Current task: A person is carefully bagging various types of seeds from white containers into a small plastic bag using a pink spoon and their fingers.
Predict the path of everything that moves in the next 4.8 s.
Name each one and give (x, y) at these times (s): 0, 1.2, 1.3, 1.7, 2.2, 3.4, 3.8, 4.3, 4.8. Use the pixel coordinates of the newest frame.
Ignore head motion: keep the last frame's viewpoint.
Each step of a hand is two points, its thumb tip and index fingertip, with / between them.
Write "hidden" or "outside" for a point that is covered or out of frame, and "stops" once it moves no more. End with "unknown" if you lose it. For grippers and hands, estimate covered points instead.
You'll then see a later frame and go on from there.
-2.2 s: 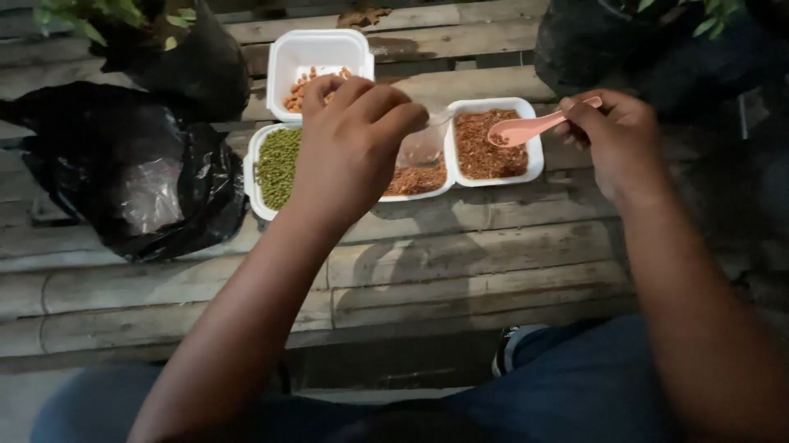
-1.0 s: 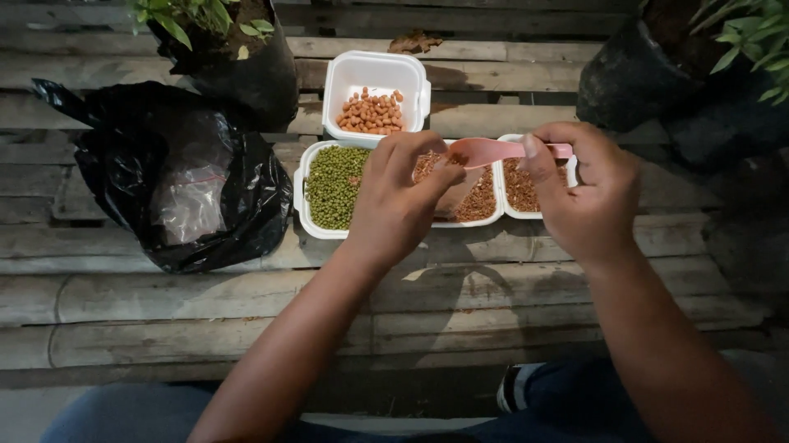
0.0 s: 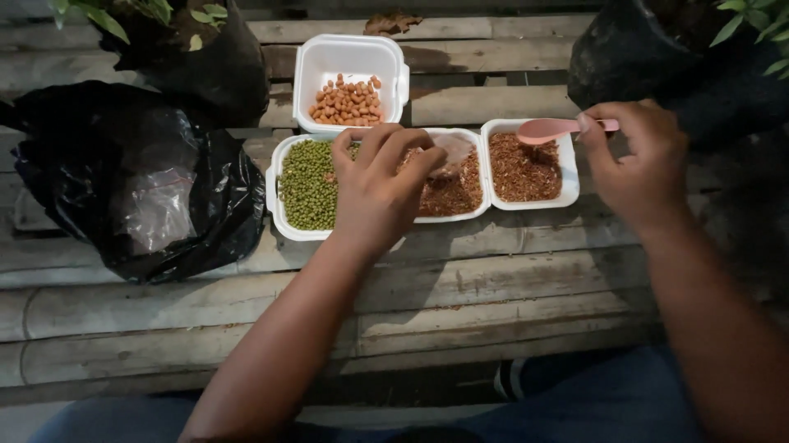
pink plastic spoon: (562, 127) (521, 127) (517, 131) (497, 152) (625, 97) (553, 139) (559, 127) (512, 118) (526, 121)
small clear plastic bag: (449, 159) (445, 174) (444, 182) (444, 184) (448, 174) (446, 173) (446, 165) stops
left hand: (421, 155)/(437, 153) (431, 161)/(439, 160) (439, 166)/(442, 161) (436, 167)/(443, 159) (433, 167)/(443, 159) (423, 166)/(441, 159) (426, 163)/(439, 157) (436, 166)/(444, 161) (437, 178)/(443, 156)
right hand: (586, 118)/(588, 117) (556, 105)/(553, 113) (547, 111)/(544, 117) (524, 150)/(526, 150) (678, 82)/(669, 87) (574, 124)/(572, 129) (585, 106)/(582, 117) (548, 91)/(545, 101) (568, 120)/(565, 129)

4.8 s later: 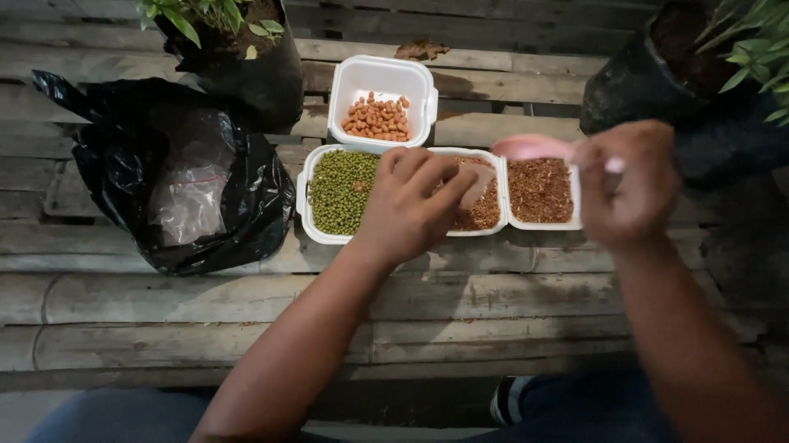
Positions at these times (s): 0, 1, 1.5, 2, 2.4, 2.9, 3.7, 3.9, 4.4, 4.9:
pink plastic spoon: (552, 149) (554, 161) (567, 145) (531, 154) (524, 166) (616, 158) (609, 176) (605, 176) (579, 184) (599, 175)
left hand: (462, 195)/(472, 175) (447, 173)/(460, 154) (450, 179)/(463, 168) (462, 181)/(474, 165) (465, 177)/(468, 179) (463, 180)/(467, 168) (461, 182)/(464, 175) (460, 187)/(466, 171) (464, 189)/(469, 173) (459, 184)/(466, 173)
right hand: (593, 150)/(587, 159) (573, 140)/(573, 150) (592, 125)/(601, 133) (562, 143)/(559, 142) (544, 175)/(546, 168) (653, 150)/(651, 151) (628, 168)/(630, 164) (626, 169)/(628, 166) (598, 171)/(594, 172) (623, 158)/(619, 161)

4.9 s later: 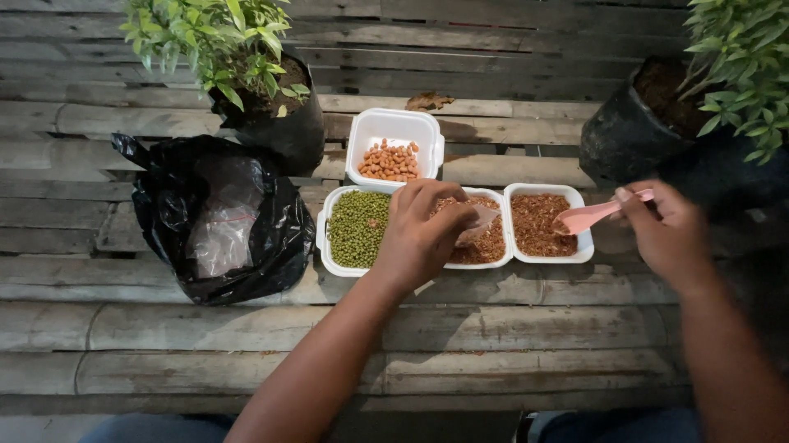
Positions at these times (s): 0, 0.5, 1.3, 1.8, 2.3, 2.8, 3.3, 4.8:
pink plastic spoon: (600, 210) (580, 222) (599, 211) (602, 212) (597, 212) (589, 218) (603, 211) (588, 219)
right hand: (622, 194)/(618, 197) (595, 212)/(594, 208) (617, 203)/(616, 201) (619, 199)/(618, 200) (613, 199)/(615, 199) (603, 208)/(603, 205) (620, 198)/(621, 196) (604, 208)/(603, 207)

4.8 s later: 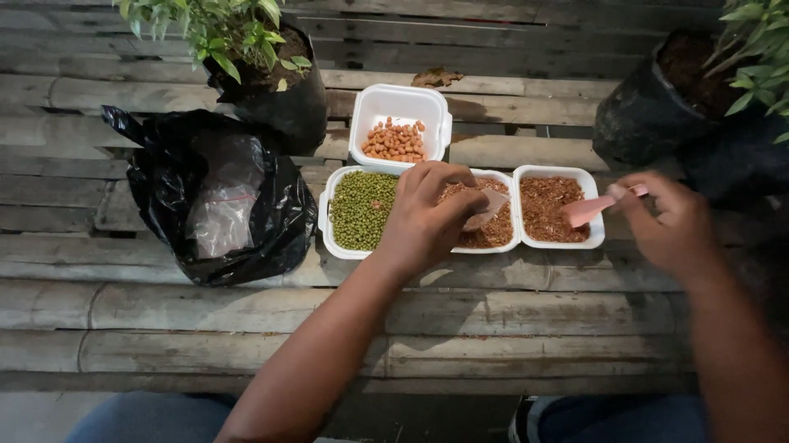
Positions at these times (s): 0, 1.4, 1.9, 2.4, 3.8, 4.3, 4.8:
pink plastic spoon: (600, 203) (604, 192) (591, 204) (617, 194) (565, 174) (531, 189) (584, 168)
right hand: (618, 192)/(616, 191) (623, 180)/(624, 176) (610, 193)/(606, 189) (642, 176)/(642, 179) (595, 153)/(589, 160) (550, 187)/(552, 185) (624, 161)/(619, 162)

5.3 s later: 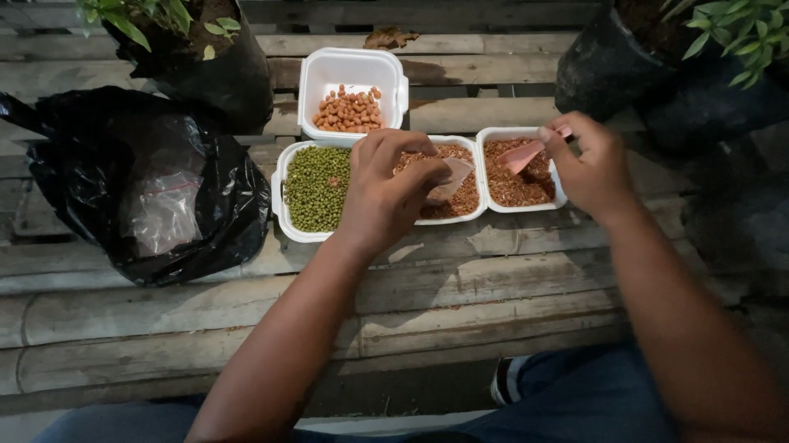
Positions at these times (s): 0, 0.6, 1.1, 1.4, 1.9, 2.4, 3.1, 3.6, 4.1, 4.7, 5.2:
pink plastic spoon: (535, 148) (558, 131) (544, 139) (562, 130) (563, 118) (513, 127) (551, 118) (532, 132) (542, 126) (501, 139) (549, 111)
right hand: (545, 133)/(546, 135) (580, 108)/(582, 113) (568, 118)/(564, 123) (587, 110)/(585, 117) (588, 98)/(591, 104) (547, 98)/(540, 113) (576, 96)/(579, 101) (552, 112)/(549, 116) (564, 103)/(577, 114) (528, 126)/(528, 126) (576, 94)/(579, 98)

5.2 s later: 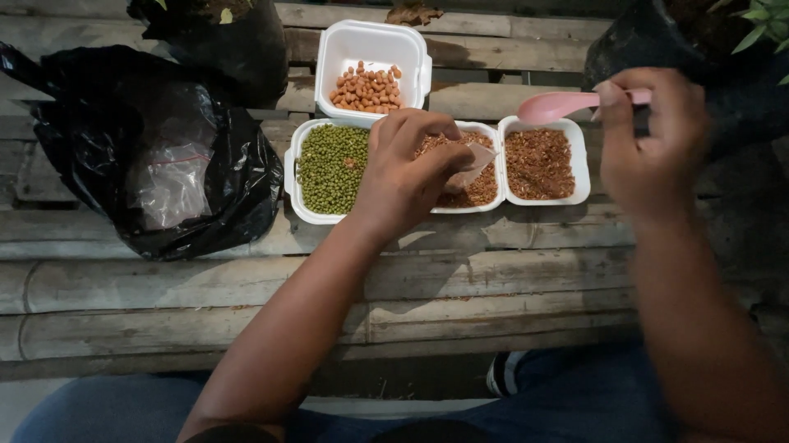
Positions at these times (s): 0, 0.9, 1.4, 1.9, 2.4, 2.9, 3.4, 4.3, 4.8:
pink plastic spoon: (579, 102) (574, 118) (574, 116) (540, 133) (524, 149) (575, 132) (559, 137) (541, 125) (529, 134)
right hand: (611, 85)/(614, 90) (601, 96)/(601, 103) (600, 94)/(612, 104) (576, 104)/(569, 123) (550, 148)/(553, 155) (600, 116)/(605, 117) (578, 117)/(577, 123) (576, 98)/(567, 114) (556, 132)/(558, 129)

